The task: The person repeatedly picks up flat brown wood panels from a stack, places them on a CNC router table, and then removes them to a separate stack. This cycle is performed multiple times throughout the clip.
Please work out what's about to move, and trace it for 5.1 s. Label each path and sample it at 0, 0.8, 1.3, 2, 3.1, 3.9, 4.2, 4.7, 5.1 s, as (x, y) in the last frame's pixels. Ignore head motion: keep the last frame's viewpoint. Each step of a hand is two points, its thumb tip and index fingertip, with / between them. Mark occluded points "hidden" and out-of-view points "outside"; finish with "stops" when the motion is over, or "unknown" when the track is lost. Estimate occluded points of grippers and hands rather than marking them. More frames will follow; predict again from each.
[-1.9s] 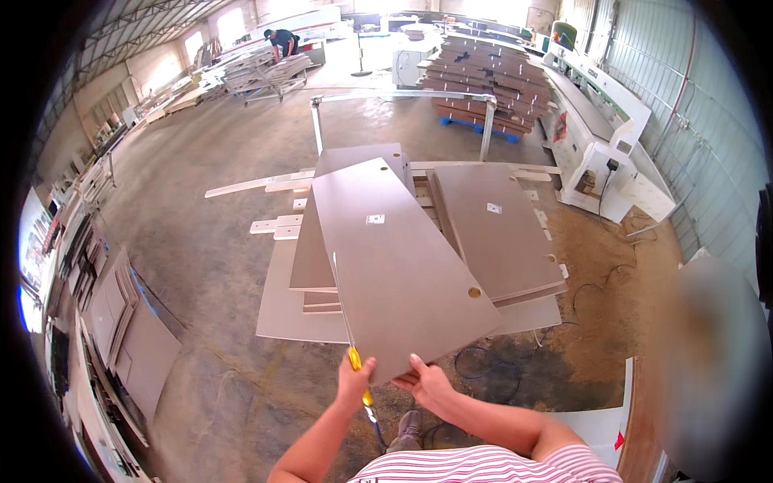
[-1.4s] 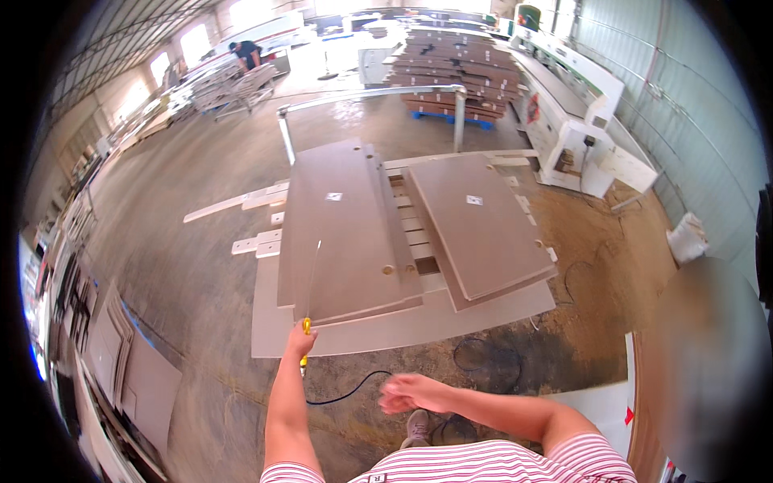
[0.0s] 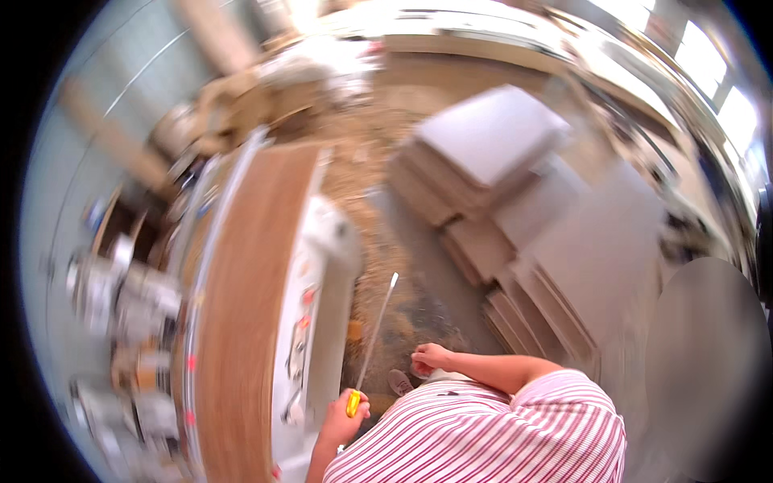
yellow air blow gun with long nozzle: (354, 401) (508, 325) (521, 306) (551, 355) (299, 134) (323, 449) outside (357, 451) (354, 424)
brown wood panel with white label: (598, 251) (598, 251) (606, 249) (615, 283) (508, 217) (501, 192) (167, 292) (280, 334) (298, 306)
left hand: (367, 406)/(363, 402) (511, 337)/(509, 332) (526, 318)/(523, 311) (557, 371)/(561, 353) (409, 318)/(387, 298) (339, 440)/(315, 430) (208, 470)/(196, 469) (340, 448)/(341, 452) (335, 425)/(339, 418)
right hand: (413, 355)/(414, 361) (577, 340)/(603, 331) (603, 335)/(607, 341) (598, 374)/(600, 376) (546, 269)/(521, 262) (527, 194)/(500, 179) (321, 153)/(332, 167) (212, 306)/(232, 289) (241, 293)/(244, 284)

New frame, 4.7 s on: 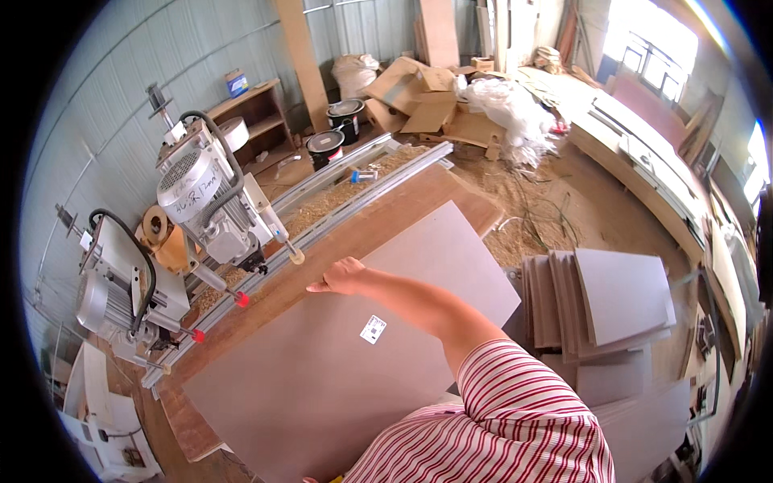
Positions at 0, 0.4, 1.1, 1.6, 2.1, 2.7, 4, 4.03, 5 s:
yellow air blow gun with long nozzle: (335, 479) (352, 460) (342, 428) (319, 459) (317, 460) (332, 458) (324, 448) (324, 448) outside
brown wood panel with white label: (350, 350) (373, 328) (376, 275) (374, 271) (376, 270) (377, 269) (364, 284) (359, 288) (249, 366)
left hand: (324, 470)/(317, 469) (336, 451)/(341, 446) (340, 416)/(340, 417) (330, 456)/(323, 449) (329, 457)/(322, 449) (342, 454)/(338, 446) (337, 440)/(334, 433) (338, 440)/(334, 433) outside
right hand: (313, 292)/(340, 287) (343, 292)/(349, 285) (423, 310)/(384, 307) (415, 302)/(378, 295) unknown

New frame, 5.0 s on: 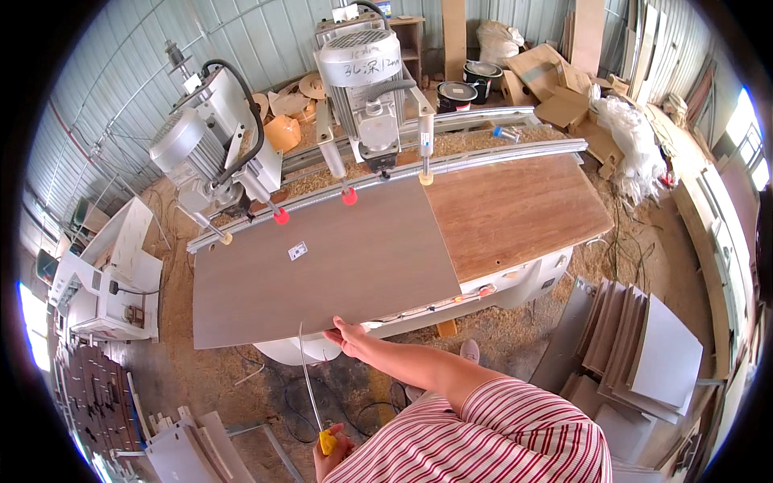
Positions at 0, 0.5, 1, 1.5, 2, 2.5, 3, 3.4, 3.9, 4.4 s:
yellow air blow gun with long nozzle: (326, 441) (324, 437) (336, 432) (321, 428) (328, 430) (302, 401) (329, 382) (357, 436) outside outside
brown wood panel with white label: (320, 266) (318, 267) (322, 267) (322, 267) (322, 267) (320, 275) (374, 305) (360, 348) (296, 474) outside
left hand: (345, 437)/(340, 427) (341, 434)/(337, 423) (351, 428)/(352, 426) (345, 431)/(344, 429) (352, 430)/(355, 424) (310, 386)/(312, 387) (329, 365)/(331, 367) (352, 422)/(353, 422) outside outside
right hand: (336, 316)/(332, 321) (332, 319)/(332, 327) (354, 334)/(353, 344) (454, 346)/(451, 352) (466, 298)/(458, 309) (443, 291)/(443, 291) (517, 305)/(513, 305) (495, 259)/(494, 252) (313, 354)/(314, 342) (246, 471)/(251, 465)

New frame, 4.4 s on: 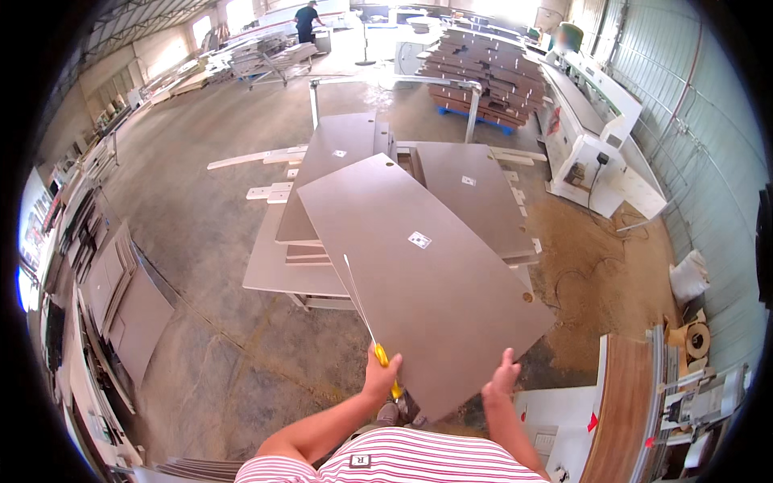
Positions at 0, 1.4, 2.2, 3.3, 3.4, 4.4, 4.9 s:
yellow air blow gun with long nozzle: (382, 355) (313, 325) outside outside outside outside hidden
brown wood panel with white label: (417, 278) (328, 173) stops
left hand: (395, 355)/(382, 341) (323, 333)/(321, 321) outside outside outside outside unknown
right hand: (510, 349)/(507, 351) (468, 394)/(459, 393) outside outside/(260, 472) (265, 482)/(261, 471) outside outside

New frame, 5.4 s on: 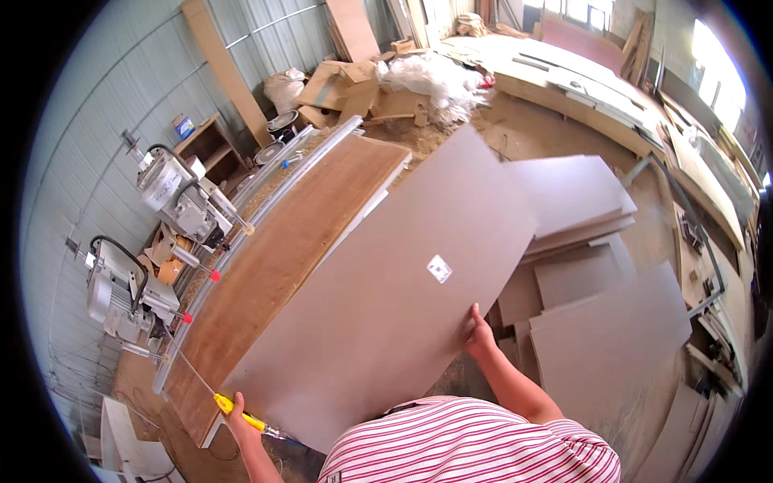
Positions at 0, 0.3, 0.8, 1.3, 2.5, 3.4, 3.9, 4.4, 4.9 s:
yellow air blow gun with long nozzle: (226, 405) (215, 389) (241, 360) (303, 332) (269, 370) (303, 378) (262, 401) (284, 376) (278, 408)
brown wood panel with white label: (386, 296) (317, 283) (313, 247) (304, 205) (316, 225) (318, 224) (320, 228) (320, 233) (263, 290)
left hand: (238, 393)/(229, 387) (226, 377)/(225, 377) (247, 356)/(239, 360) (302, 337)/(289, 326) (278, 363)/(280, 364) (312, 371)/(315, 375) (276, 388)/(276, 388) (292, 363)/(296, 365) (288, 398)/(288, 397)
right hand: (475, 306)/(460, 307) (407, 288)/(402, 293) (397, 248)/(395, 257) (371, 220)/(370, 223) (352, 235)/(354, 236) (370, 217)/(371, 224) (385, 194)/(386, 201) (386, 198)/(386, 205) (313, 287)/(316, 293)

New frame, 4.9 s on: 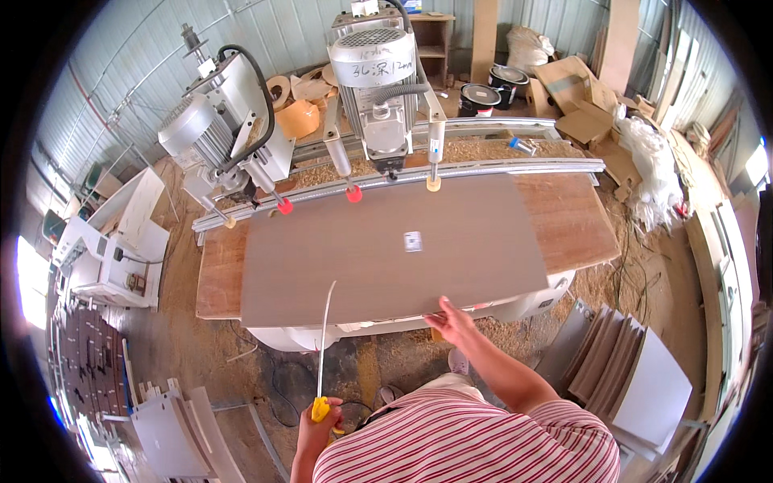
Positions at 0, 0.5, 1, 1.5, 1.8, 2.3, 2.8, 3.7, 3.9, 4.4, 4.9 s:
yellow air blow gun with long nozzle: (320, 408) (283, 430) (277, 425) (292, 416) (296, 419) (307, 427) (306, 409) (323, 374) (323, 421) outside outside
brown wood panel with white label: (393, 254) (328, 258) (322, 256) (324, 261) (324, 261) (324, 261) (323, 260) (379, 302) (352, 337) (276, 431) (247, 472)
left hand: (339, 409)/(339, 404) (300, 430)/(300, 424) (293, 426)/(294, 421) (307, 419)/(310, 415) (311, 420)/(314, 416) (317, 425)/(321, 420) (315, 408)/(317, 405) (322, 379)/(323, 380) (323, 407)/(324, 407) outside outside
right hand: (443, 298)/(438, 302) (347, 306)/(343, 309) (335, 305)/(332, 310) (337, 310)/(332, 320) (374, 323)/(369, 332) (454, 318)/(448, 323) (437, 295)/(435, 299) (527, 275)/(527, 272) (513, 254)/(517, 250) (337, 308)/(341, 298) (216, 400)/(223, 401)

